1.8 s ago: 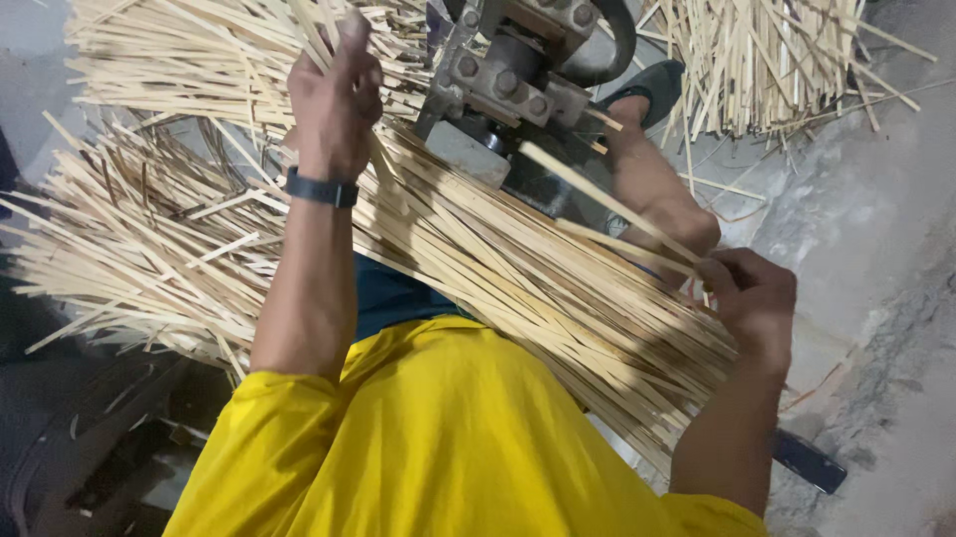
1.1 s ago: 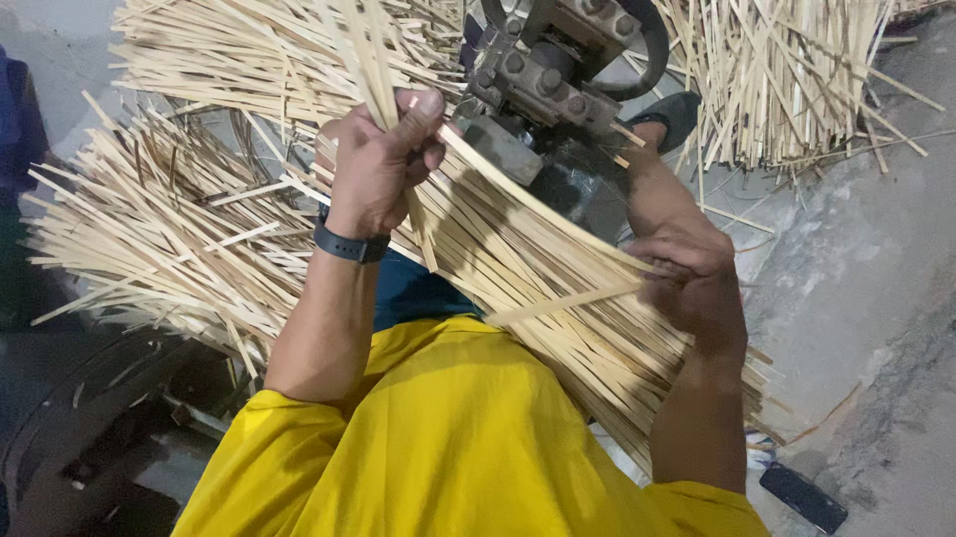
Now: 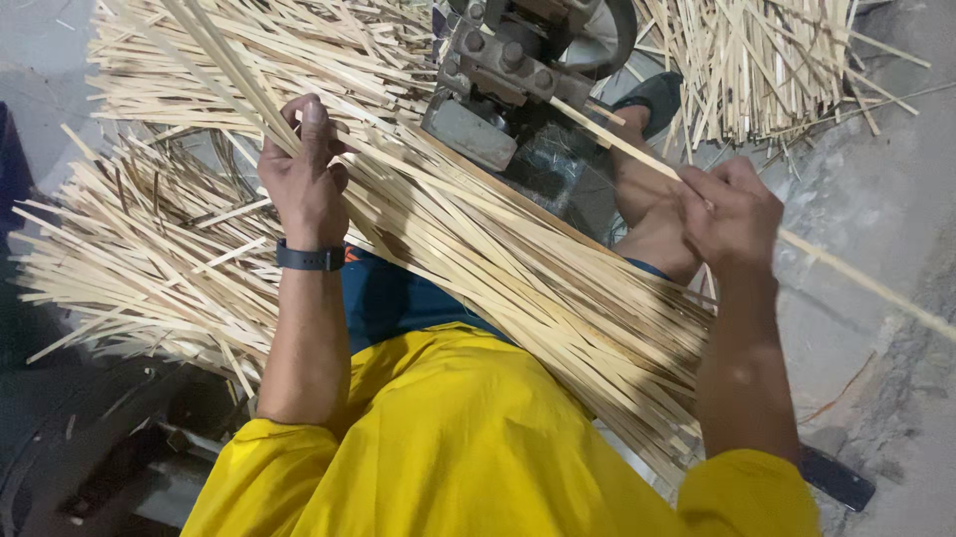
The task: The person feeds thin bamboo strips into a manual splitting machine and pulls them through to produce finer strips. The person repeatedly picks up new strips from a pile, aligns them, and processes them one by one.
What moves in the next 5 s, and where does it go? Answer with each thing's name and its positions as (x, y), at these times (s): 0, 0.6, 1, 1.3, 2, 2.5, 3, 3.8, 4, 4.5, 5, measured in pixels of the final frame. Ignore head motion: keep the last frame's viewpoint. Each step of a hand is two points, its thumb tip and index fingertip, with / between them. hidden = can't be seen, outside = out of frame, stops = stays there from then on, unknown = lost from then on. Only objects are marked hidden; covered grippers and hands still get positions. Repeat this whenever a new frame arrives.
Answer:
bunch of bamboo strips: (278, 131) (256, 116) (258, 132) (276, 134) (300, 110) (295, 127) (317, 105) (348, 31) (332, 24) (305, 36) (333, 47)
bamboo strip: (747, 216) (604, 125) hidden hidden hidden hidden hidden hidden hidden hidden hidden
bamboo strip: hidden (565, 203) (522, 119) (538, 100) (736, 205) (597, 131) hidden hidden hidden hidden hidden
bamboo strip: hidden hidden hidden hidden hidden (590, 231) (742, 228) (455, 55) (412, 26) hidden hidden
bamboo strip: hidden hidden hidden hidden hidden hidden hidden hidden (609, 232) (686, 220) (707, 203)
left hand: (315, 103)/(317, 100) (281, 81)/(290, 100) (309, 109)/(299, 99) (319, 116)/(317, 112) (316, 98)/(351, 105) (312, 108)/(332, 120) (337, 83)/(353, 95) outside/(384, 6) outside/(355, 1) outside/(313, 29) (338, 21)/(371, 32)
right hand: (683, 190)/(684, 169) (597, 227)/(598, 222) (685, 211)/(682, 215) (688, 213)/(682, 211) (677, 172)/(672, 160) (576, 221)/(573, 215) (738, 218)/(730, 221) (629, 206)/(643, 183) (589, 235)/(595, 229) (717, 231)/(718, 235) (670, 175)/(670, 170)

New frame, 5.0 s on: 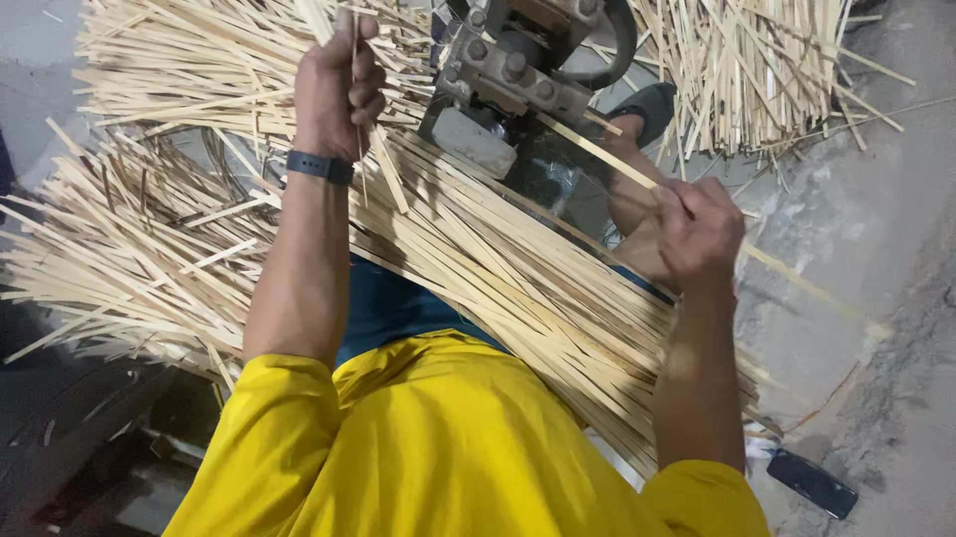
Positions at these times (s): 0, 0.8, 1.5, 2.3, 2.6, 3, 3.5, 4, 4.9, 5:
bunch of bamboo strips: (332, 45) (338, 50) (314, 63) (344, 115) (312, 107) (220, 80) (205, 33) (269, 76) (328, 91) (331, 94)
bamboo strip: hidden (625, 269) (750, 218) (585, 103) outside hidden hidden hidden hidden hidden
bamboo strip: hidden hidden hidden hidden hidden hidden (605, 249) (671, 222) (586, 122) hidden
left hand: (337, 18)/(371, 31) (355, 21)/(388, 51) (338, 47)/(365, 71) (376, 135)/(393, 161) (338, 102)/(372, 129) (214, 53)/(263, 58) outside/(233, 12) (302, 45)/(310, 57) (367, 71)/(366, 78) (369, 73)/(370, 79)
right hand: (666, 188)/(667, 183) (696, 297)/(693, 287) (656, 176)/(653, 160) (729, 113)/(734, 95) (722, 140)/(690, 157) (776, 158)/(728, 119) (595, 249)/(593, 241) (722, 237)/(723, 224) (577, 241)/(578, 235) (588, 241)/(591, 238)

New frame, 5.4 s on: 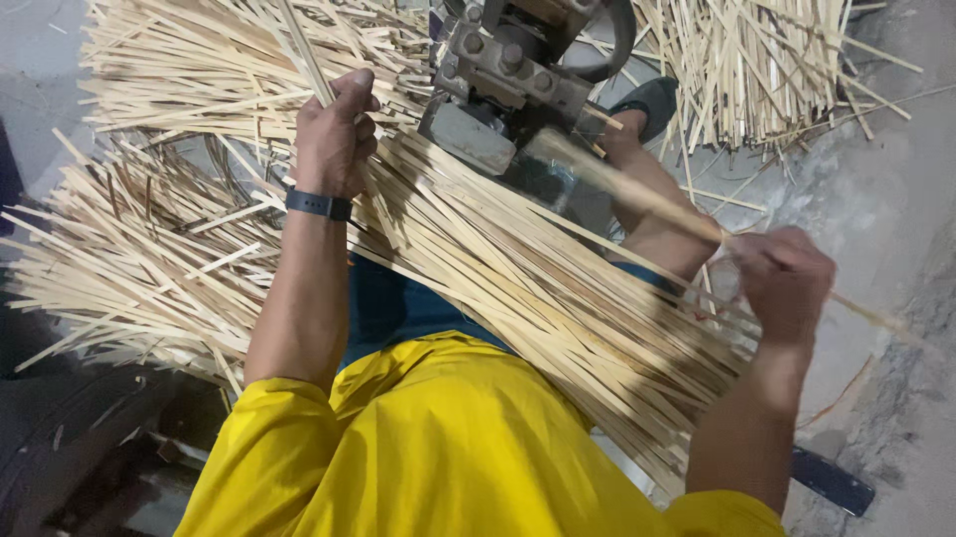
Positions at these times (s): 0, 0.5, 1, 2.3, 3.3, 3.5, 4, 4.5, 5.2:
bunch of bamboo strips: (324, 94) (326, 99) (321, 97) (343, 111) (350, 49) (355, 33) (311, 21) (307, 42) (347, 29)
bamboo strip: (732, 242) (655, 159) hidden hidden hidden hidden hidden hidden hidden
bamboo strip: hidden hidden hidden (627, 247) (658, 173) (568, 124) (387, 24) hidden hidden
bamboo strip: hidden hidden hidden hidden (631, 243) (631, 243) (648, 238) (739, 227) (422, 38)
left hand: (363, 75)/(366, 81) (366, 83)/(366, 89) (362, 82)/(364, 86) (383, 92)/(383, 99) (392, 25)/(393, 29) (394, 3)/(397, 19) outside/(341, 3) (334, 3)/(347, 39) outside/(387, 9)
right hand: (735, 234)/(735, 242) (609, 207)/(613, 189) (722, 235)/(726, 234) (619, 235)/(625, 226) (680, 186)/(686, 176) (684, 186)/(691, 180) (651, 246)/(662, 242) (725, 214)/(727, 219) (588, 248)/(590, 244)

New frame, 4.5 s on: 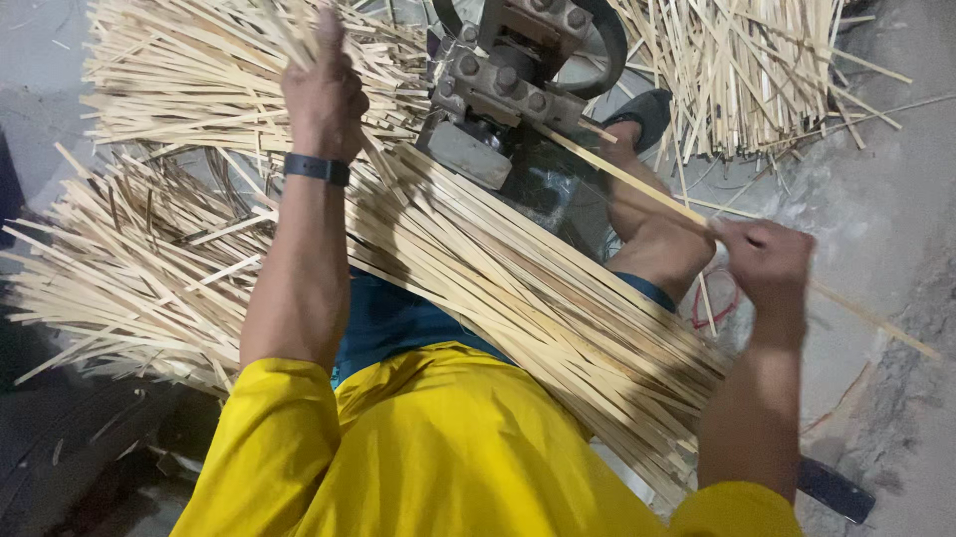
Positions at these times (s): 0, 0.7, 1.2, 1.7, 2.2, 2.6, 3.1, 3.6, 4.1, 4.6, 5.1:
bunch of bamboo strips: (302, 57) (342, 43) (313, 48) (320, 52) (295, 66) (564, 160) (181, 72) (269, 75) (287, 90) (306, 84) (524, 158)
bamboo strip: (732, 236) (416, 52) hidden hidden hidden hidden hidden hidden hidden hidden hidden
bamboo strip: hidden hidden (615, 268) (625, 240) (721, 230) (615, 222) hidden hidden hidden hidden hidden
bamboo strip: hidden hidden hidden hidden hidden hidden (581, 243) (745, 216) (605, 136) hidden hidden
bamboo strip: hidden hidden hidden hidden hidden hidden hidden (568, 244) (573, 241) (670, 183) (611, 241)
left hand: (328, 19)/(341, 53) (364, 10)/(381, 24) (314, 12)/(323, 30) (323, 26)/(363, 44) (308, 28)/(341, 47) (552, 193)/(573, 196) (187, 23)/(234, 31) (287, 40)/(324, 48) (316, 57)/(328, 85) (335, 51)/(361, 62) (529, 201)/(564, 189)
right hand: (718, 222)/(720, 227) (583, 257)/(585, 253) (592, 257)/(597, 254) (639, 245)/(642, 243) (747, 241)/(751, 238) (711, 215)/(711, 209) (565, 234)/(570, 226) (672, 180)/(673, 167) (571, 242)/(574, 240) (732, 207)/(736, 206) (686, 233)/(682, 236)

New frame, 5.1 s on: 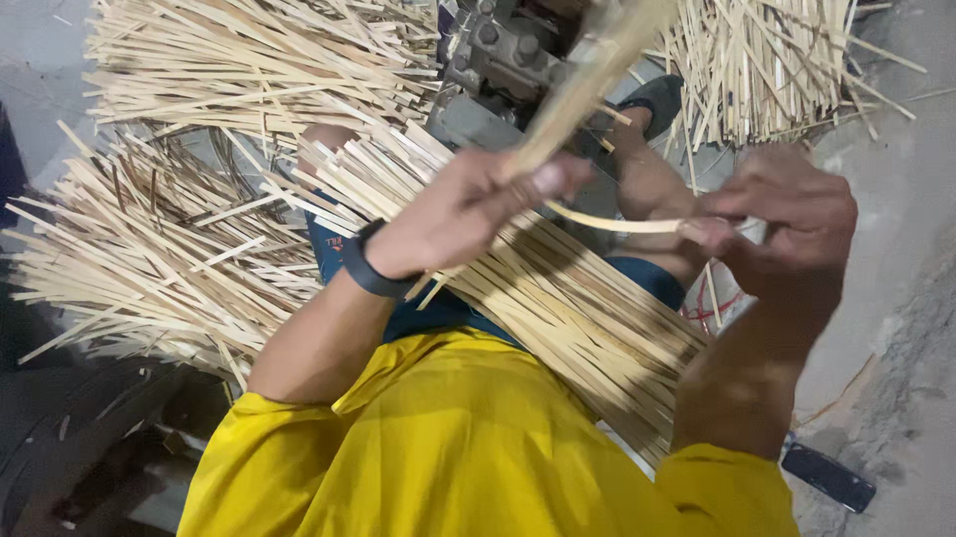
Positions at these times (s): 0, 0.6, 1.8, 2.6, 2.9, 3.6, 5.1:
bunch of bamboo strips: (545, 142) (195, 81) (299, 84) (336, 81) (328, 76) (336, 75) (331, 48)
bamboo strip: hidden (587, 243) (716, 196) (608, 140) hidden hidden hidden
bamboo strip: hidden hidden hidden hidden (587, 235) (755, 219) hidden
left hand: (551, 184)/(583, 173) (183, 42)/(248, 58) (317, 53)/(353, 64) (368, 47)/(369, 69) (346, 44)/(371, 48) (367, 43)/(377, 59) (335, 9)/(342, 37)
right hand: (701, 219)/(697, 221) (568, 240)/(574, 228) (665, 166)/(667, 161) (651, 178)/(667, 162) (600, 212)/(600, 203) (723, 204)/(729, 197) (612, 247)/(619, 237)

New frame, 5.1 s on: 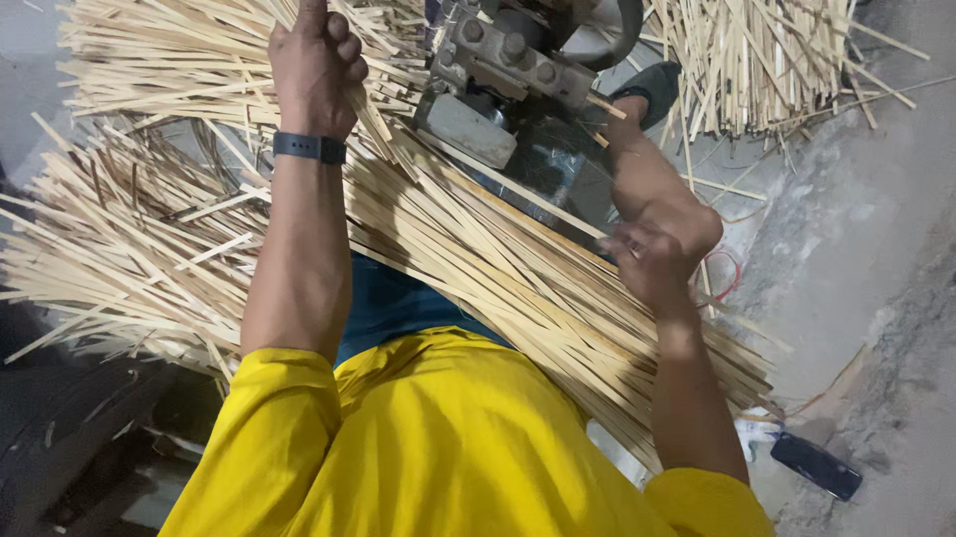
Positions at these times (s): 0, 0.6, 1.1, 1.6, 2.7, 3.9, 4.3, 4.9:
bunch of bamboo strips: (308, 30) (316, 26) (335, 12) hidden (224, 41) (313, 34) (335, 20) (306, 41)
bamboo strip: (605, 237) (751, 223) (578, 119) hidden hidden hidden hidden hidden
bamboo strip: hidden hidden hidden hidden hidden (707, 200) (567, 111) hidden
left hand: outside/(319, 19) outside/(361, 17) outside unknown
right hand: (605, 240)/(612, 230) (715, 199)/(720, 194) (673, 176)/(681, 167) (654, 154)/(656, 130) (700, 171)/(714, 165) (679, 176)/(682, 176) (567, 222)/(581, 209) (620, 234)/(620, 238)

